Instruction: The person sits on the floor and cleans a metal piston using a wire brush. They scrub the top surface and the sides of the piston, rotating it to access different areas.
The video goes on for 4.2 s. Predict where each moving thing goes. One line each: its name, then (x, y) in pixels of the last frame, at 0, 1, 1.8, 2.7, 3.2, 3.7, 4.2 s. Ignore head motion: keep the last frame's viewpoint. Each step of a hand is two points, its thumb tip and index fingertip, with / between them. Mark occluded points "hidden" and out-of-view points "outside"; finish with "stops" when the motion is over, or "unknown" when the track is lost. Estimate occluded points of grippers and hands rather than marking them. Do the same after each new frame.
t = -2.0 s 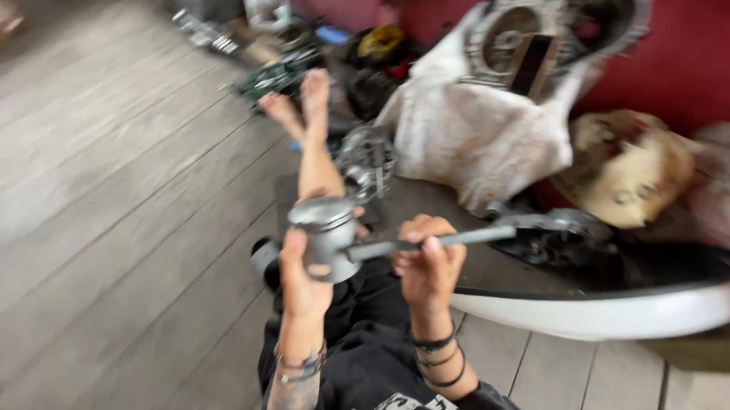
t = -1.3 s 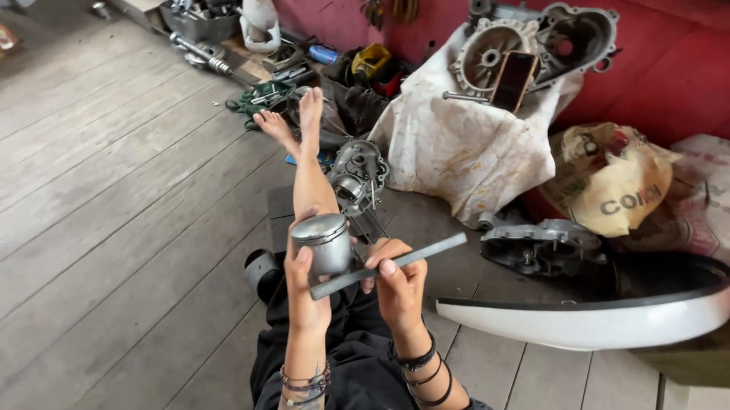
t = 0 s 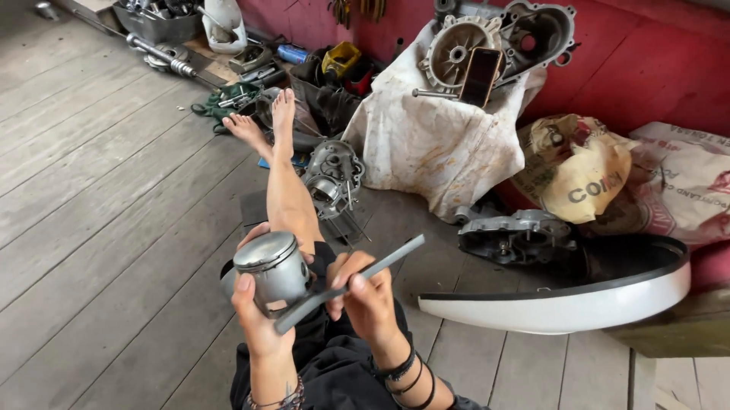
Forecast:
gray wire brush: (350, 282) (385, 258) (364, 274) (376, 266) stops
left hand: (247, 274)/(268, 232) (254, 273)/(269, 221) (262, 273)/(282, 231) stops
right hand: (352, 275)/(336, 286) (391, 252)/(378, 259) (368, 266)/(352, 275) (376, 261)/(362, 268) stops

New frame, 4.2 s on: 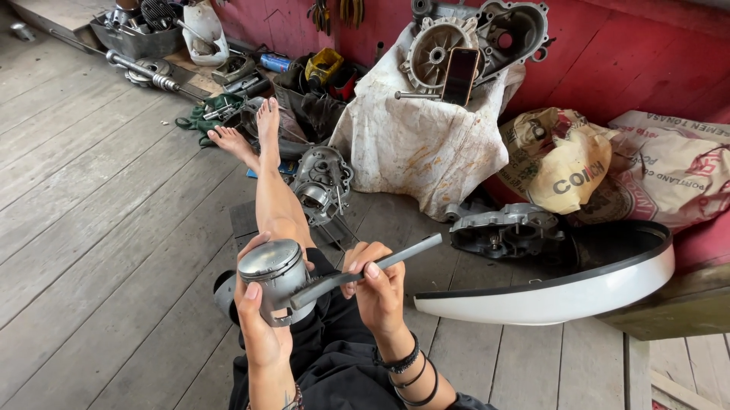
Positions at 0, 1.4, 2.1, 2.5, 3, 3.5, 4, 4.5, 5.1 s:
silver metal piston: (277, 281) (273, 219) (312, 221) (292, 242) (292, 239) (321, 227) stops
gray wire brush: (366, 270) (355, 207) (390, 215) (389, 233) (376, 232) (392, 217) (392, 211) (386, 211) (383, 213)
left hand: (256, 282)/(270, 239) (252, 213)/(267, 183) (293, 223)/(287, 186) (284, 249)/(283, 208) (280, 242)/(282, 203) (300, 228)/(308, 200) (303, 221)/(311, 196) (293, 222)/(303, 196) (297, 225)/(307, 199)
right hand: (366, 264)/(353, 274) (352, 201)/(343, 212) (388, 209)/(375, 218) (387, 228)/(374, 237) (374, 228)/(362, 239) (393, 214)/(379, 221) (392, 207)/(379, 217) (385, 206)/(373, 216) (383, 210)/(370, 217)

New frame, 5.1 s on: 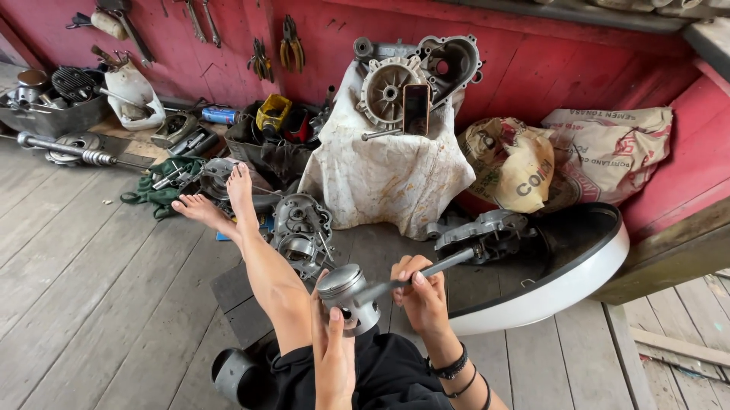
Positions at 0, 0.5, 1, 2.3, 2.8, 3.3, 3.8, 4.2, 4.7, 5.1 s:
silver metal piston: (348, 300) (340, 307) (332, 324) (335, 342) (323, 353) (341, 363) (351, 363) stops
gray wire brush: (415, 277) (411, 285) (413, 322) (432, 338) (419, 349) (431, 358) (438, 338) (437, 340) (440, 344) (439, 347)
left hand: (331, 307)/(326, 273) (323, 317)/(316, 283) (317, 339)/(307, 302) (305, 345)/(319, 305) (290, 362)/(306, 318) (308, 370)/(324, 321) (325, 368)/(333, 319) stops
right hand: (415, 274)/(402, 283) (410, 283)/(399, 292) (414, 325)/(394, 333) (431, 347)/(407, 344) (420, 352)/(395, 356) (431, 361)/(411, 364) (436, 338)/(419, 345) (435, 340)/(416, 346) (435, 345)/(420, 351) (436, 347)/(419, 353)

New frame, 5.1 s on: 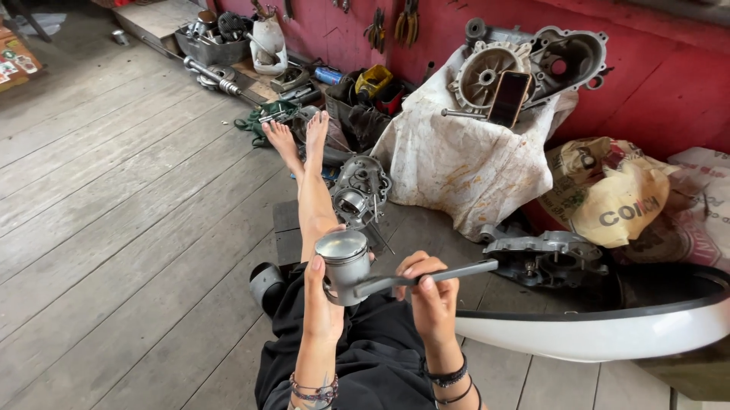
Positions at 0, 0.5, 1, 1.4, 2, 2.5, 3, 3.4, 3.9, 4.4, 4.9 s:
silver metal piston: (344, 266) (347, 266) (347, 266) (350, 267) (347, 266) (346, 266) (346, 268) (344, 267) (345, 271) (344, 269) (365, 266)
gray wire brush: (425, 279) (423, 281) (420, 282) (420, 282) (431, 275) (427, 277) (427, 278) (425, 279) (421, 285) (427, 281) (441, 279)
left hand: (320, 255)/(343, 229) (321, 255)/(346, 230) (321, 255)/(346, 230) (325, 255)/(349, 231) (323, 255)/(346, 230) (322, 255)/(345, 230) (321, 256)/(346, 231) (318, 256)/(343, 230) (317, 257)/(346, 234) (317, 255)/(347, 233) (342, 252)/(365, 231)
right hand: (422, 277)/(405, 279) (420, 278)/(402, 280) (416, 280)/(398, 282) (417, 280)/(401, 282) (428, 275)/(412, 274) (425, 275)/(409, 275) (424, 277)/(408, 278) (422, 278)/(406, 279) (418, 281)/(402, 284) (428, 279)/(407, 277) (440, 277)/(420, 276)

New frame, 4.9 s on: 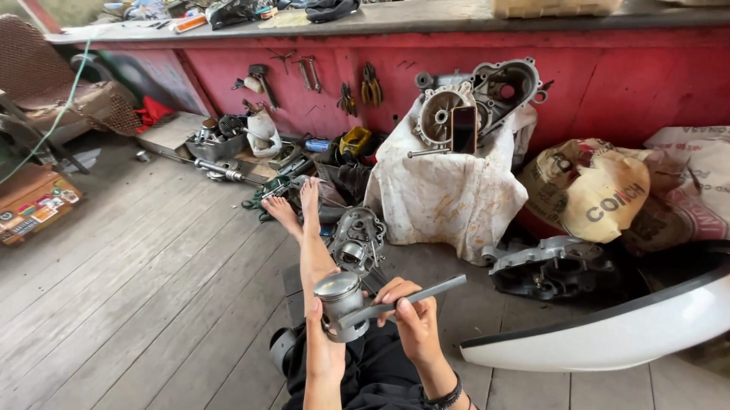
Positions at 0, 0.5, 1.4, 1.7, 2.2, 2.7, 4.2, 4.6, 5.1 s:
silver metal piston: (342, 305) (334, 308) (303, 314) (270, 324) (286, 321) (282, 326) (241, 322) (248, 304) hidden
gray wire brush: (401, 302) (408, 300) (362, 278) (340, 288) (355, 290) (350, 289) (231, 302) (243, 280) (258, 297)
left hand: (317, 296)/(338, 274) (311, 301)/(331, 276) (276, 310)/(292, 280) (241, 325)/(261, 290) (260, 319)/(276, 286) (250, 324)/(269, 291) (231, 327)/(238, 302) (228, 328)/(246, 293) (164, 402)/outside
right hand: (399, 300)/(384, 303) (405, 299)/(389, 300) (355, 280)/(345, 283) (336, 289)/(326, 296) (349, 293)/(339, 298) (346, 290)/(333, 298) (206, 300)/(188, 302) (223, 314)/(227, 283) (281, 304)/(254, 289)

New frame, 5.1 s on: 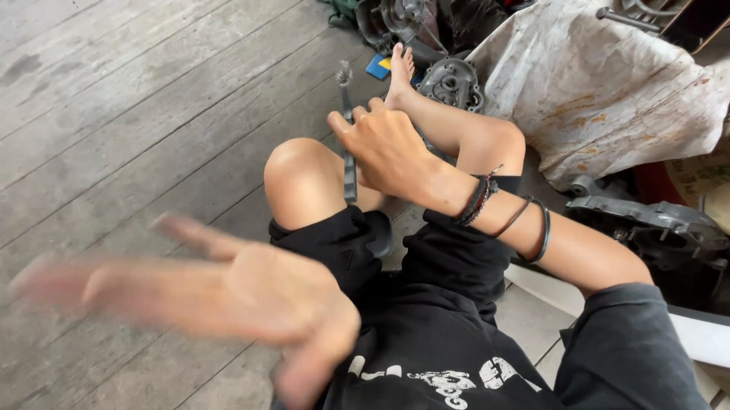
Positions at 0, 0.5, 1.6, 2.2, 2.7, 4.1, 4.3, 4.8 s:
silver metal piston: hidden hidden (394, 119) (466, 193) (437, 183) (443, 168) (454, 168) (459, 179)
gray wire brush: (348, 137) (358, 130) (402, 96) (508, 139) (521, 133) (515, 202) (541, 197) (544, 208)
left hand: (264, 266)/(145, 253) (332, 171)/(369, 123) (352, 179)/(347, 182) (345, 166)/(400, 133) (435, 212)/(437, 166) (406, 178)/(433, 110) (423, 189)/(436, 115) (435, 191)/(450, 125)
right hand: (371, 156)/(348, 126) (367, 117)/(357, 108) (383, 139)/(396, 108) (463, 168)/(465, 139) (518, 183)/(503, 129) (528, 195)/(506, 200) (553, 192)/(529, 192) (560, 201)/(533, 201)

